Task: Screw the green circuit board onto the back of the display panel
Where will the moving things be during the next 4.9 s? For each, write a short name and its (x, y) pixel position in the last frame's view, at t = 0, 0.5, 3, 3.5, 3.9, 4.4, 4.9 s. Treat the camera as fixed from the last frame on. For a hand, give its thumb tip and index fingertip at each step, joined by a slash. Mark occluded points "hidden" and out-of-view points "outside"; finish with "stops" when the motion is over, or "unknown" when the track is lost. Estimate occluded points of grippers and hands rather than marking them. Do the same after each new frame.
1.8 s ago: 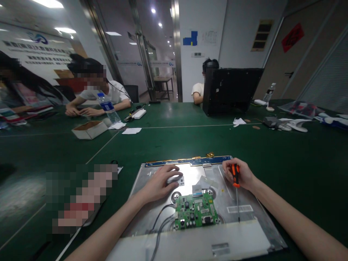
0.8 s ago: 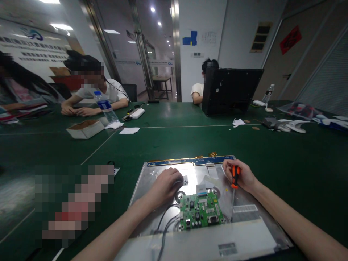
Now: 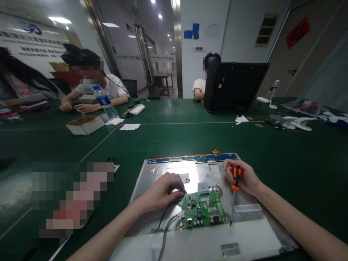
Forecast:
orange and black screwdriver: (235, 187) (234, 186) hidden hidden (237, 203) (197, 164) (198, 169)

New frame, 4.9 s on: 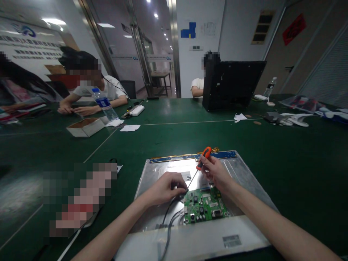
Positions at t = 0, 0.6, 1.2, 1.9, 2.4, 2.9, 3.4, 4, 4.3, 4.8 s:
orange and black screwdriver: (200, 167) (188, 165) (194, 168) (193, 172) (190, 175) stops
right hand: (201, 157)/(200, 162) (187, 155)/(191, 159) (189, 166)/(193, 153) (190, 173)/(195, 150) (188, 181)/(194, 159) (189, 179)/(194, 156) stops

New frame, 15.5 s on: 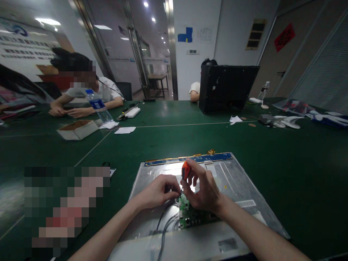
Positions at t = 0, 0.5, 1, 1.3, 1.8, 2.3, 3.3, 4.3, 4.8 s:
orange and black screwdriver: (184, 178) (185, 178) (185, 178) (184, 179) (186, 179) (185, 178) (184, 178) (185, 179) (177, 173)
right hand: (185, 183)/(187, 162) (184, 184)/(188, 163) (184, 183)/(189, 162) (183, 185)/(188, 163) (184, 183)/(188, 162) (186, 185)/(188, 162) (185, 184)/(188, 163) (183, 183)/(185, 163) (175, 174)/(173, 165)

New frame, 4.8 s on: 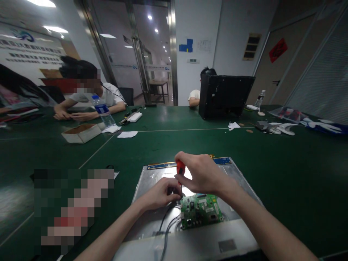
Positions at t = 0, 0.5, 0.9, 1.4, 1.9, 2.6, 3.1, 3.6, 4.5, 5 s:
orange and black screwdriver: (181, 175) (187, 180) (188, 179) (187, 179) stops
right hand: (179, 175)/(177, 167) (188, 180)/(186, 175) (187, 180)/(187, 175) (187, 179)/(186, 175) (191, 182)/(187, 178) (189, 185)/(185, 178) (184, 180)/(185, 175) (184, 179)/(183, 175) (183, 179)/(184, 176) (187, 181)/(184, 176)

